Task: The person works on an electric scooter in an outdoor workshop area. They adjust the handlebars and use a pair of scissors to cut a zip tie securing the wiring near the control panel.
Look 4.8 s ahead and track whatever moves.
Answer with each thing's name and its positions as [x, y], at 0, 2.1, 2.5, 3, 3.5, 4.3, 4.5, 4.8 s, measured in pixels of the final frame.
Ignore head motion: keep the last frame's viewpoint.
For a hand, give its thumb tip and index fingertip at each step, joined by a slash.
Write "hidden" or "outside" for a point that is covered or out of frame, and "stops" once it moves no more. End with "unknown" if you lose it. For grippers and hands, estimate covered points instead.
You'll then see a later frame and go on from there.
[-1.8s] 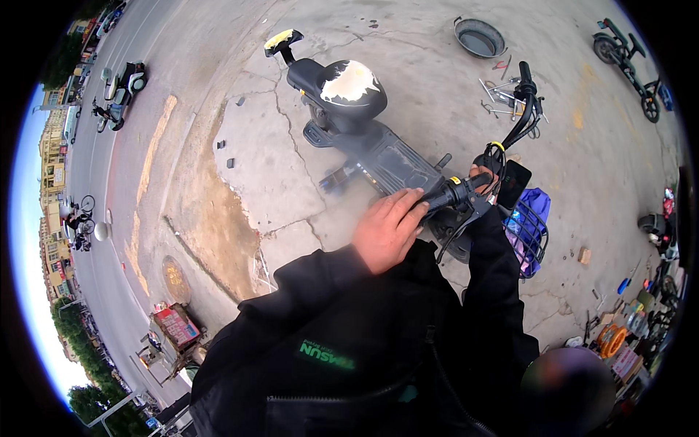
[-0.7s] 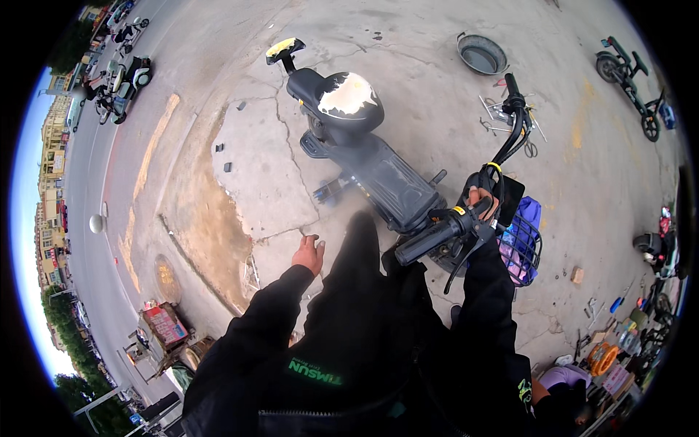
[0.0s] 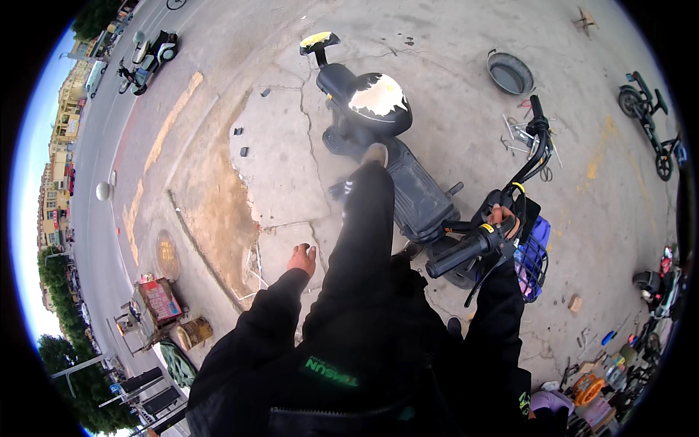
black electric scooter: [421, 199] [438, 198] [431, 195] [423, 188] [434, 191] [468, 184] [462, 179] [461, 173]
left hand: [312, 248]/[306, 246] [334, 170]/[330, 160] [403, 194]/[406, 177] [418, 233]/[424, 216] [416, 235]/[421, 218] [495, 197]/[499, 187] [494, 193]/[497, 184] [507, 186]/[507, 179]
right hand: [497, 203]/[494, 219] [517, 208]/[513, 222] [524, 207]/[517, 214] [524, 206]/[521, 220] [514, 209]/[510, 216] [557, 283]/[560, 275] stops

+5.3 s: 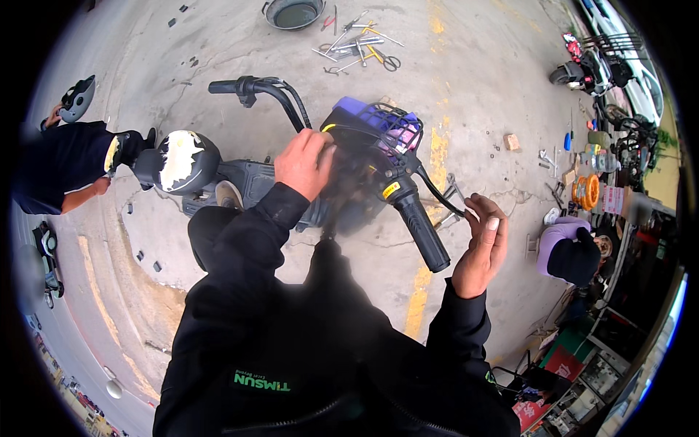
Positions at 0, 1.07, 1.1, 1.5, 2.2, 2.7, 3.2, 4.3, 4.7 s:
black electric scooter: [268, 184] [318, 194] [320, 196] [309, 193] [304, 193] [303, 195] [267, 191] [277, 192] [301, 190]
left hand: [329, 147]/[328, 137] [335, 160]/[348, 147] [336, 158]/[347, 147] [324, 149]/[319, 143] [322, 138]/[329, 130] [332, 140]/[323, 125] [323, 153]/[317, 148] [349, 168]/[343, 146] [317, 134]/[319, 136]
right hand: [493, 216]/[477, 199] [357, 165]/[352, 151] [360, 160]/[351, 147] [371, 142]/[364, 140] [358, 129]/[344, 131] [358, 132]/[348, 128] [348, 137]/[338, 133] [347, 139]/[340, 132] [334, 148]/[326, 135]

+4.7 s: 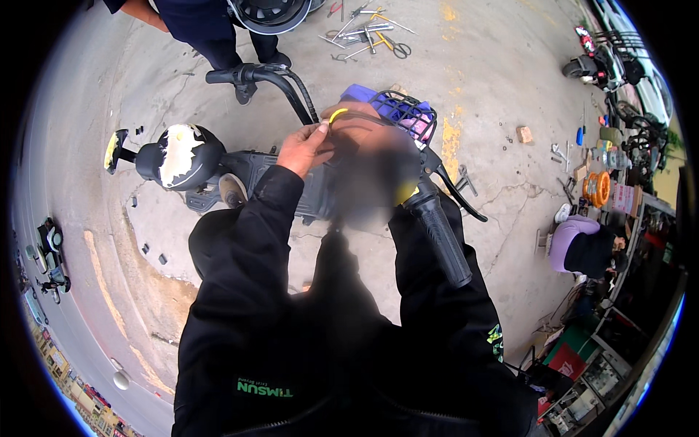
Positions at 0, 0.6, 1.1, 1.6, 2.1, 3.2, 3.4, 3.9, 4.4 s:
black electric scooter: [308, 188] [287, 183] [278, 185] [266, 180] [272, 188] [272, 184] [268, 183] [280, 186] [258, 179]
left hand: [325, 126]/[328, 128] [339, 165]/[335, 160] [349, 144]/[347, 138] [326, 135]/[333, 137] [350, 150]/[346, 146] [330, 148]/[324, 135] [332, 156]/[325, 151] [354, 161]/[353, 143] [317, 160]/[315, 152]
right hand: [345, 143]/[335, 128] [359, 148]/[347, 136] [357, 139]/[346, 131] [339, 135]/[330, 127] [359, 148]/[347, 130] [346, 145]/[338, 134] [346, 148]/[336, 136] [351, 141]/[341, 133] [344, 146]/[335, 140]

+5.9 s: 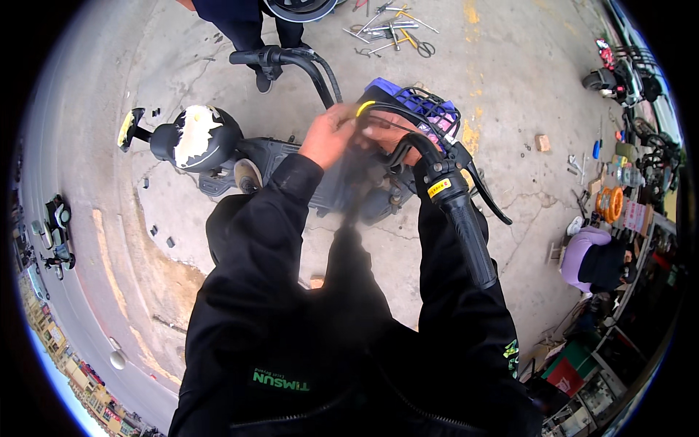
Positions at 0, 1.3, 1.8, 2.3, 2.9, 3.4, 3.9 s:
black electric scooter: [282, 162] [306, 169] [284, 166] [299, 172] [293, 162] [330, 188] [296, 168]
left hand: [354, 120]/[360, 112] [394, 121]/[393, 120] [344, 130]/[349, 115] [374, 137]/[369, 139] [386, 129]/[380, 126] [356, 136]/[362, 112] [360, 141]/[358, 144]
right hand: [366, 132]/[357, 126] [396, 137]/[392, 123] [360, 133]/[357, 131] [393, 137]/[384, 122] [395, 137]/[387, 125] [367, 133]/[357, 122] [379, 136]/[366, 122]

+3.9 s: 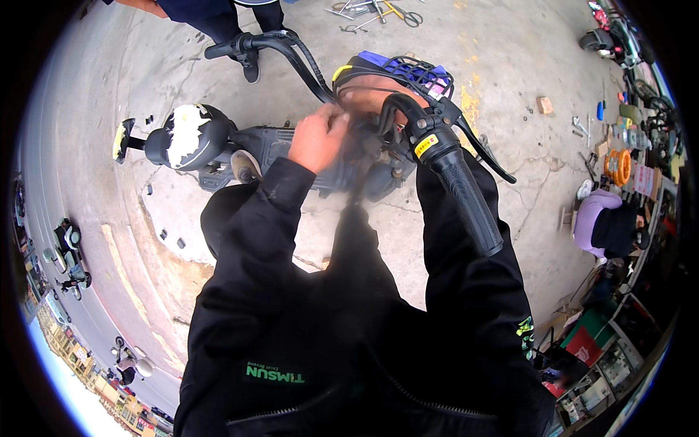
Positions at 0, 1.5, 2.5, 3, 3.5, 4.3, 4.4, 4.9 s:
left hand: [345, 114]/[343, 118] [329, 112]/[331, 91] [375, 110]/[363, 102] [349, 106]/[342, 90] [365, 118]/[360, 112] [365, 112]/[358, 109] [365, 112]/[358, 111] [365, 111]/[350, 117]
right hand: [363, 107]/[348, 94] [345, 117]/[339, 108] [374, 103]/[357, 91] [353, 102]/[343, 92] [375, 103]/[361, 88] [368, 106]/[359, 90] [369, 104]/[359, 85] [377, 87]/[372, 81]

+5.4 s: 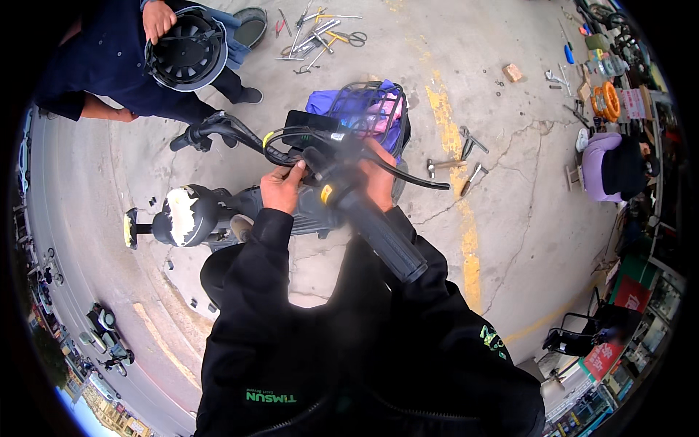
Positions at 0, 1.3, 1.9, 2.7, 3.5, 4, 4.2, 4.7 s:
black electric scooter: [306, 213] [288, 200] [285, 199] [277, 206] [288, 219] [300, 209] stops
left hand: [301, 164]/[302, 165] [324, 164]/[318, 154] [317, 152]/[315, 149] [314, 154]/[311, 146] [317, 327]/[317, 328] [373, 310]/[370, 309] [407, 276]/[402, 272] [428, 273]/[420, 273]
right hand: [348, 156]/[347, 145] [332, 133]/[325, 139] [465, 201]/[458, 183] [389, 239]/[385, 201] [408, 209]/[402, 166] [480, 251]/[471, 229] [518, 239]/[517, 233] [548, 236]/[544, 237]

